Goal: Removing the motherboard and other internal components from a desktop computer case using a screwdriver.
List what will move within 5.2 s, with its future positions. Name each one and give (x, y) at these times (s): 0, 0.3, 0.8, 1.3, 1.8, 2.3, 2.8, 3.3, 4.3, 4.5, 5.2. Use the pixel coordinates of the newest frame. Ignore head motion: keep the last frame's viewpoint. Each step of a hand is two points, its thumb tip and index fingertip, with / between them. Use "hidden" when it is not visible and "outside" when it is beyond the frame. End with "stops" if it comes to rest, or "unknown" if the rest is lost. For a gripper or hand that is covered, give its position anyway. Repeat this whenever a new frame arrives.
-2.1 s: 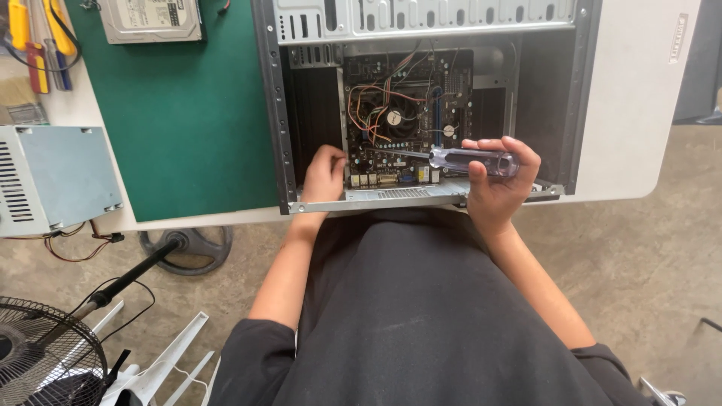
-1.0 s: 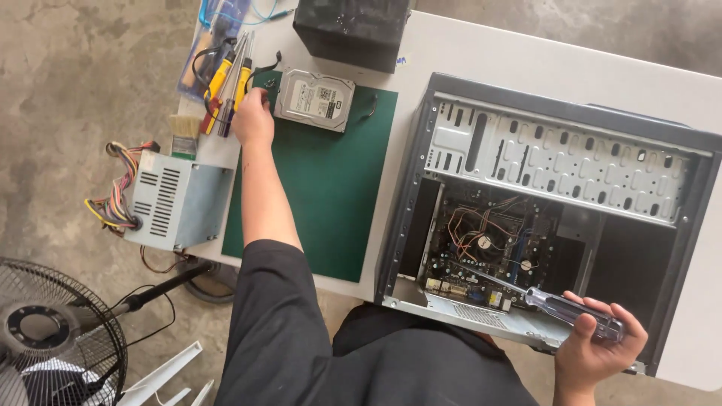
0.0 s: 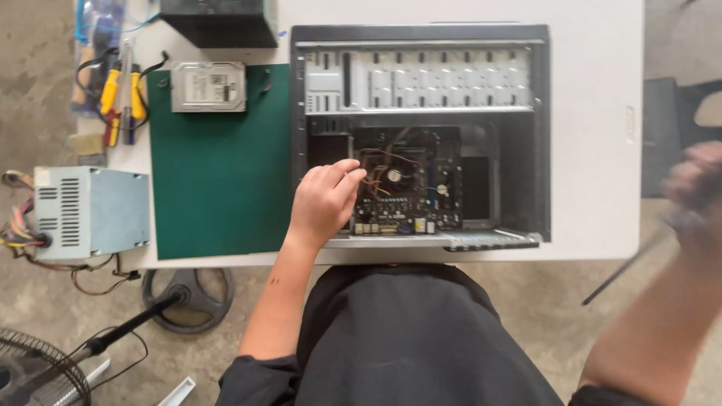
clear-handled screwdriver: (666, 231) (572, 181) (549, 141) hidden hidden hidden (546, 159) (546, 159) (546, 159) (546, 159) hidden
bundle of thin colored case wires: (376, 169) (376, 169) (376, 169) (386, 166) (391, 148) (496, 138) (479, 156) (461, 155) (443, 154) (458, 172) (453, 157)
left hand: (353, 182)/(359, 171) (370, 169)/(368, 161) (353, 187)/(351, 181) (390, 191)/(371, 186) (394, 142)/(393, 143) (505, 135)/(501, 137) (485, 163)/(476, 161) (411, 158)/(401, 166) (358, 178)/(358, 162) (356, 176)/(356, 163) (365, 168)/(357, 164)
right hand: (688, 137)/(664, 141) (569, 141)/(577, 141) (560, 133)/(557, 135) (559, 129)/(567, 113) (549, 128)/(552, 116) (547, 132)/(551, 121) (438, 214)/(425, 212) (425, 209)/(419, 184) (438, 168)/(435, 163) (470, 157)/(473, 154) (431, 167)/(434, 147)

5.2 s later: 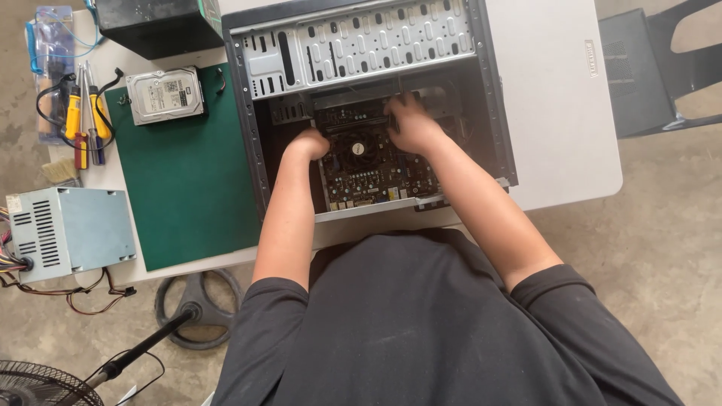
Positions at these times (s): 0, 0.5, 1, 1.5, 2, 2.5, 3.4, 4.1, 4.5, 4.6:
black motherboard: (373, 153) (373, 156) (374, 155) (374, 154) (375, 148) (382, 146) (371, 202) (312, 237) (217, 234) (192, 231)
CPU cooler fan with heatsink: (358, 149) (357, 150) (358, 150) (358, 149) (358, 137) (360, 124) (349, 180) (273, 234) (178, 224) (155, 223)
bundle of thin colored case wires: (406, 117) (419, 136) (395, 141) (371, 146) stops
short red and white wire: hidden hidden hidden hidden hidden hidden (413, 145) (348, 175) (273, 173) (251, 174)
left hand: (324, 145)/(319, 144) (326, 147)/(316, 139) (326, 142)/(317, 138) (323, 139)/(316, 139) (322, 122)/(312, 125) (324, 107)/(310, 123) (276, 194)/(275, 190) (219, 256)/(221, 236) (122, 237)/(129, 213) (84, 233)/(93, 210)
right hand: (389, 133)/(390, 113) (434, 119)/(440, 106) (398, 135)/(393, 137) (415, 134)/(425, 143) (427, 112)/(430, 115) (430, 114)/(435, 127) (417, 150)/(413, 141) (359, 169)/(338, 193) (262, 179)/(243, 199) (243, 180)/(224, 195)

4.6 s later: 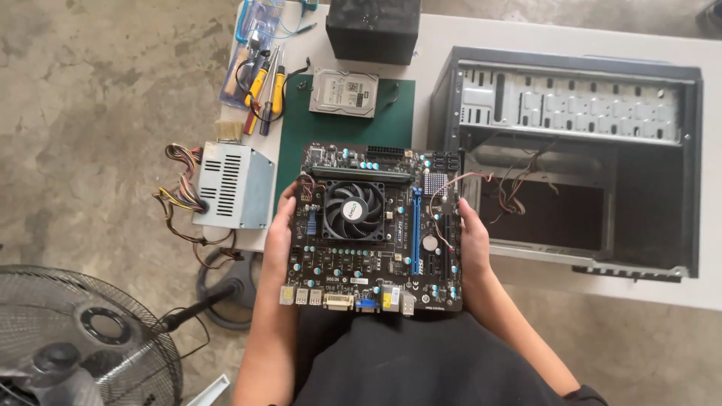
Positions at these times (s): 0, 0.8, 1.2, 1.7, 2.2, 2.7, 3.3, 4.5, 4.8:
black motherboard: (376, 228) (372, 223) (360, 208) (330, 199) (334, 203) (331, 205) (326, 195) stops
CPU cooler fan with heatsink: (353, 211) (346, 203) (340, 188) (321, 185) (322, 191) (320, 198) (309, 191) (303, 190) (303, 190)
short red and white wire: (442, 191) (440, 173) (488, 183) (486, 208) (486, 199) (485, 191) stops
left hand: (297, 201)/(301, 181) (276, 195)/(295, 193) (277, 183)/(283, 183) (259, 182)/(283, 181) (276, 186)/(296, 187) (274, 185)/(278, 183) (283, 178)/(276, 177) (281, 197)/(268, 181) (279, 200)/(276, 182)
right hand: (462, 198)/(427, 204) (463, 161)/(453, 142) (498, 164)/(487, 157) (485, 192)/(484, 190) (469, 202)/(475, 201) (387, 224)/(380, 206) (370, 218)/(382, 210) (364, 225)/(376, 217) (366, 223)/(376, 215)

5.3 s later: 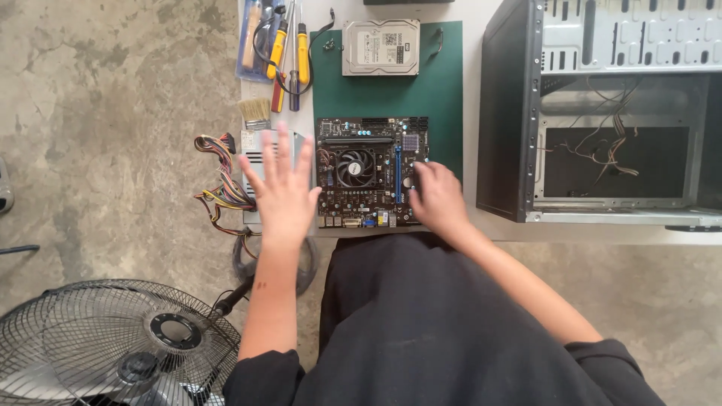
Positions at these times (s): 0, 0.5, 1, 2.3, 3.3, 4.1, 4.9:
left hand: (321, 188)/(307, 138) (300, 167)/(270, 141) (299, 169)/(271, 142) (330, 178)/(317, 165) (325, 177)/(326, 159) (327, 178)/(327, 161) (331, 167)/(333, 162)
right hand: (410, 191)/(413, 165) (333, 188)/(311, 145) (326, 186)/(314, 138) (350, 195)/(348, 143) (384, 180)/(384, 166) (383, 175)/(383, 167) (396, 161)/(396, 160)

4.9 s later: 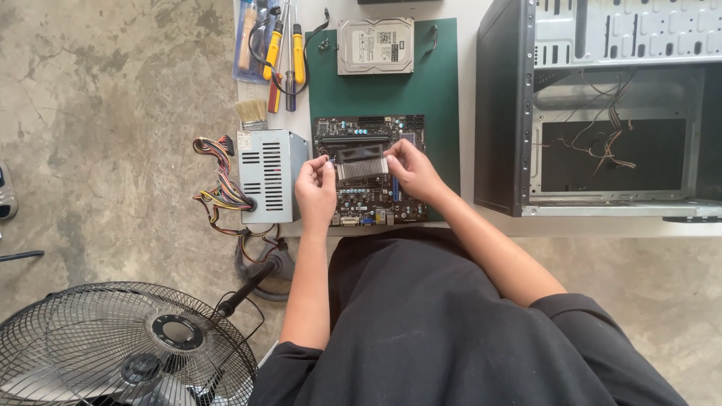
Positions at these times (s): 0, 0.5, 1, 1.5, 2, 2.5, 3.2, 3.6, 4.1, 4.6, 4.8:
CPU cooler fan with heatsink: (361, 162) (372, 162) (383, 159) (382, 165) (384, 164) (431, 103) (445, 82) stops
left hand: (326, 165)/(328, 160) (328, 187)/(316, 169) (324, 162)/(321, 161) (322, 161)/(324, 162) (322, 162)/(320, 150) (377, 124)/(377, 120) (412, 98)/(414, 94) (399, 92)/(401, 84) (405, 169)/(404, 164) (404, 178)/(404, 172) (400, 174)/(402, 173)
right hand: (390, 158)/(391, 157) (399, 151)/(395, 154) (406, 151)/(400, 153) (405, 152)/(398, 155) (404, 151)/(398, 154) (440, 115)/(429, 115) (441, 108)/(432, 108) (444, 106)/(434, 113) (430, 161)/(429, 151) stops

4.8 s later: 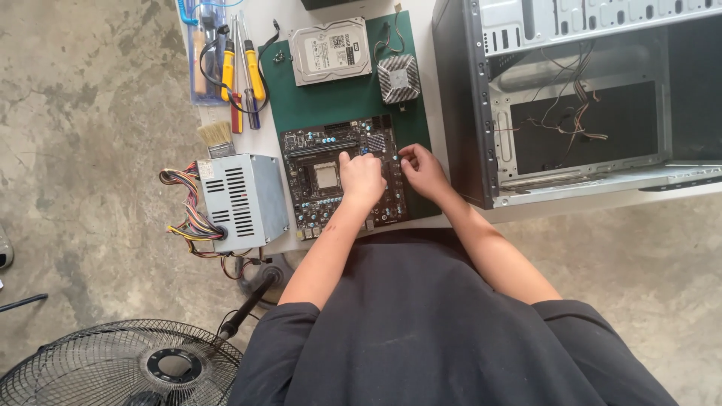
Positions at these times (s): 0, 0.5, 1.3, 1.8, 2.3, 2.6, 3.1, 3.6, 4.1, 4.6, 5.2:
left hand: (373, 175)/(376, 174) (382, 183)/(379, 179) (376, 181)/(367, 185) (379, 186)/(379, 177) (384, 197)/(377, 180) (387, 194)/(379, 179) (372, 177)/(372, 170) (376, 156)/(377, 159) (376, 151)/(376, 147) (375, 183)/(377, 175) (380, 130)/(381, 125)

